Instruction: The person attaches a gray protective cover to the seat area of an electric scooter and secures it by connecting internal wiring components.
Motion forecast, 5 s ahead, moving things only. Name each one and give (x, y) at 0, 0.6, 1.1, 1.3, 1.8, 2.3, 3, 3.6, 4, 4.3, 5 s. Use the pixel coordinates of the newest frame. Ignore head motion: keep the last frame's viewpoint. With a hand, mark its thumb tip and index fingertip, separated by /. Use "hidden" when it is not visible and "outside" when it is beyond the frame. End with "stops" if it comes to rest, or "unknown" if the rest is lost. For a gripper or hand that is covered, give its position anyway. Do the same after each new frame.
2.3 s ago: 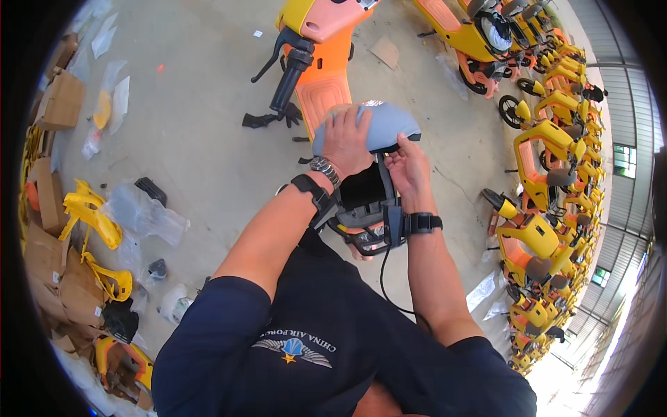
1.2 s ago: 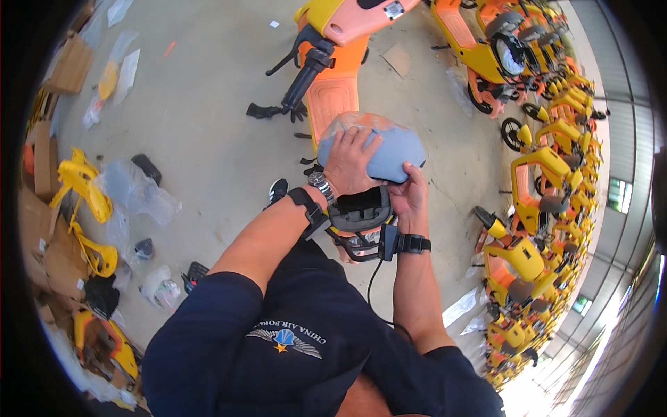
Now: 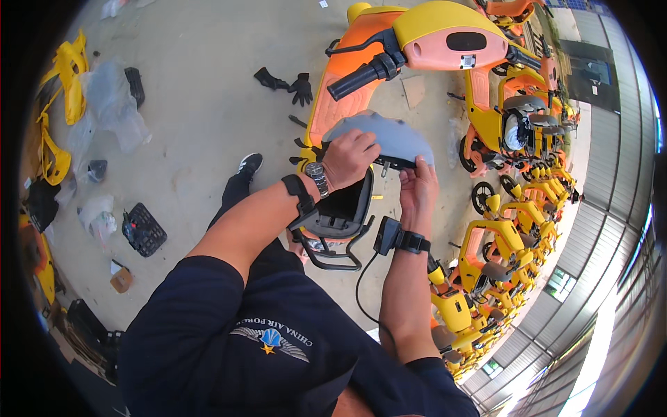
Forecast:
hinged scooter seat: (379, 146) (392, 141) (394, 146) (394, 147) (391, 152) (389, 149) (394, 143) (394, 140) (408, 157) (399, 155) (390, 162)
gray and silver seat cover: (384, 139) (395, 136) (397, 141) (397, 143) (394, 150) (391, 146) (398, 139) (395, 131) (433, 154) (429, 152) (373, 137)
left hand: (372, 153)/(375, 151) (359, 157)/(374, 150) (354, 161)/(372, 147) (351, 158)/(372, 147) (348, 167)/(367, 149) (339, 155)/(361, 120) (343, 151)/(364, 113) (327, 128)/(358, 108) (395, 167)/(408, 172) (378, 157)/(384, 150) (384, 171)/(390, 159)
right hand: (423, 157)/(423, 159) (385, 163)/(390, 163) (379, 157)/(378, 161) (368, 154)/(364, 162) (364, 157)/(363, 165) (362, 157)/(369, 153) (341, 145)/(361, 145) (352, 137)/(353, 144) (355, 143)/(354, 152) (352, 135)/(356, 143) (346, 132)/(344, 140)

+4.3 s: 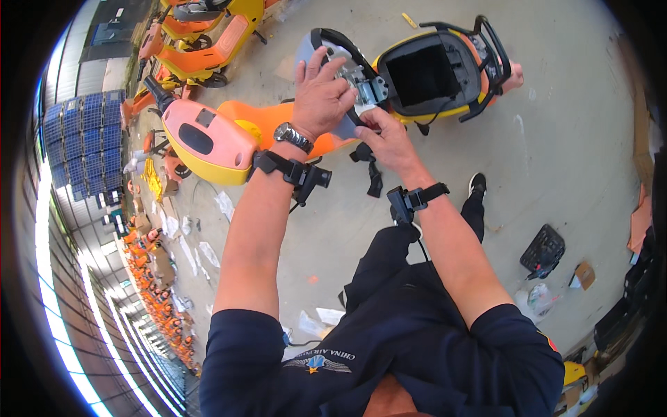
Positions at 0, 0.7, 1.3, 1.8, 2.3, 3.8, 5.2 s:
hinged scooter seat: (340, 81) (352, 85) (350, 87) (345, 87) (352, 67) (389, 76) (383, 80)
gray and silver seat cover: (311, 63) (345, 118) (335, 125) (300, 64) (343, 60) (389, 76) (378, 80)
left hand: (358, 98)/(349, 95) (365, 83)/(351, 87) (341, 95)/(330, 101) (336, 105)/(325, 110) (396, 94)/(391, 92) (447, 104)/(410, 80) (424, 77)/(393, 57)
right hand: (361, 133)/(364, 123) (362, 140)/(370, 136) (350, 123)/(355, 133) (337, 130)/(348, 138) (383, 101)/(375, 95) (411, 15)/(416, 20) (396, 24)/(397, 34)

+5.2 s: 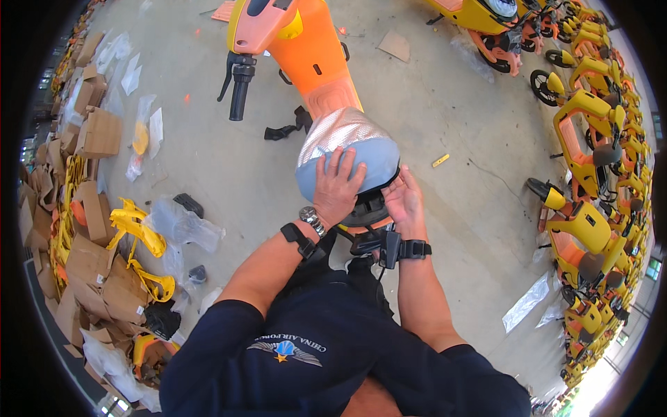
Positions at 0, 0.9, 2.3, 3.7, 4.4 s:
hinged scooter seat: (348, 154) (349, 157) (343, 138) (332, 130) (337, 136)
gray and silver seat cover: (348, 150) (345, 153) (347, 124) (319, 126) (320, 135)
left hand: (354, 189)/(366, 167) (375, 181)/(389, 161) (355, 146)/(358, 131) (361, 125)/(353, 115) (366, 130)/(360, 117)
right hand: (409, 167)/(398, 167) (392, 171)/(392, 168) (369, 139)/(375, 127) (358, 104)/(351, 113) (369, 118)/(360, 118)

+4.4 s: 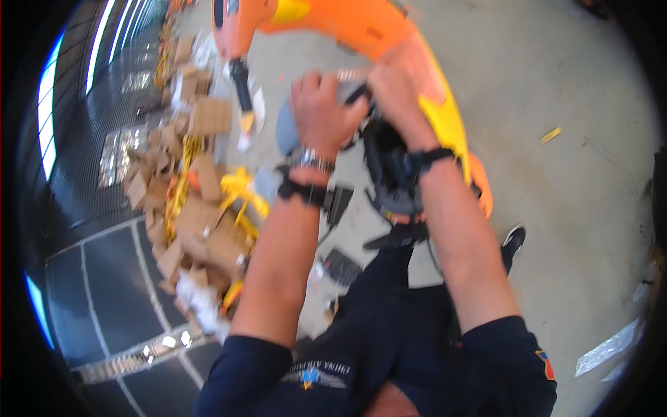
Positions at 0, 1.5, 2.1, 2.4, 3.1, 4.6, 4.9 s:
hinged scooter seat: (321, 113) (318, 98) (305, 97) (296, 100) (308, 108) (334, 122) (328, 118)
gray and silver seat cover: (296, 117) (317, 89) (303, 89) (290, 92) (306, 106) (333, 118) (327, 114)
left hand: (360, 98)/(342, 85) (330, 115)/(312, 93) (314, 105)/(308, 93) (314, 102)/(302, 93) (338, 100)/(304, 86) (334, 155)/(328, 152) (332, 159)/(322, 158)
right hand: (365, 82)/(362, 83) (359, 96)/(336, 83) (357, 87)/(334, 74) (329, 98)/(310, 85) (315, 74)/(331, 76) (396, 154)/(382, 147) (382, 158)/(358, 133)

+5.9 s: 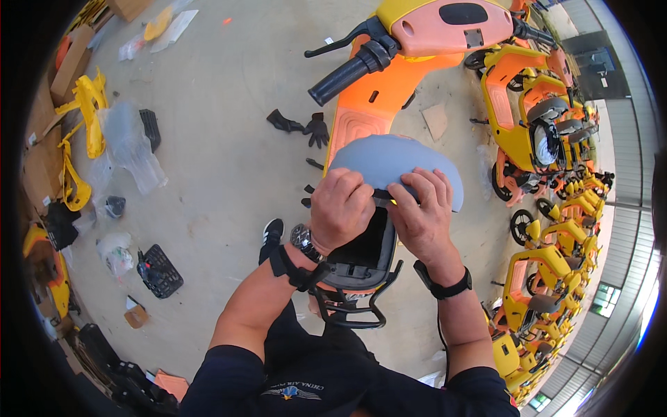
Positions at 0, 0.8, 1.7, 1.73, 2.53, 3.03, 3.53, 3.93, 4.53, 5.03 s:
hinged scooter seat: (396, 173) (371, 189) (388, 172) (387, 166) (397, 190) (403, 195) (403, 193) (405, 201) (400, 213) (406, 210)
gray and silver seat cover: (394, 167) (371, 185) (390, 162) (389, 156) (391, 185) (390, 188) (395, 182) (400, 188) (394, 198) (400, 190)
left hand: (369, 195)/(371, 191) (372, 216)/(378, 194) (331, 160)/(316, 190) (331, 157)/(315, 186) (430, 221)/(446, 220) (407, 230)/(411, 220) (418, 220)/(420, 216) (419, 218)/(422, 215) (418, 231)/(420, 226) (423, 217)/(425, 218)
right hand: (403, 205)/(395, 189) (394, 221)/(399, 197) (362, 185)/(360, 178) (360, 176)/(357, 168) (347, 188)/(347, 199) (351, 191)/(346, 200) (353, 187)/(354, 184) (352, 198)/(354, 199) (361, 189)/(358, 203) (363, 190)/(357, 194)

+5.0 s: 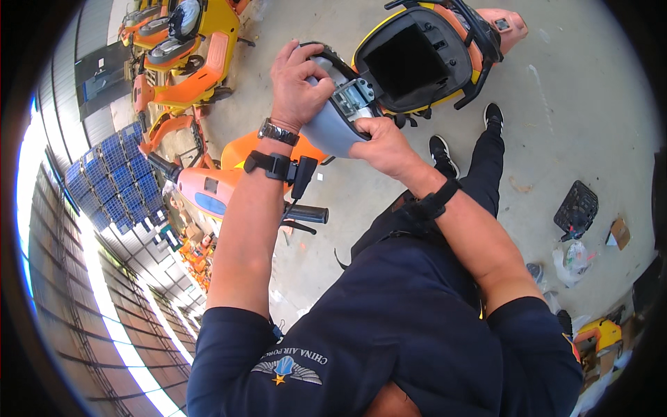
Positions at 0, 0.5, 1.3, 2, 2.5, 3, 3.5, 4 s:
hinged scooter seat: (336, 101) (334, 97) (384, 81) (402, 60) (391, 60) (403, 65) (390, 78) (392, 73)
gray and silver seat cover: (327, 125) (331, 133) (384, 81) (402, 60) (391, 60) (403, 65) (390, 78) (392, 73)
left hand: (326, 80)/(325, 78) (323, 93)/(320, 94) (470, 82)/(447, 54) (410, 107)/(439, 95) (412, 108)/(418, 91) (435, 101)/(441, 90) (395, 108)/(394, 116) (374, 102)/(371, 108)
right hand: (354, 148)/(361, 146) (360, 150)/(367, 143) (447, 85)/(440, 82) outside/(440, 11) outside (385, 95)/(360, 93) (365, 66)/(342, 62) (365, 60)/(356, 53)

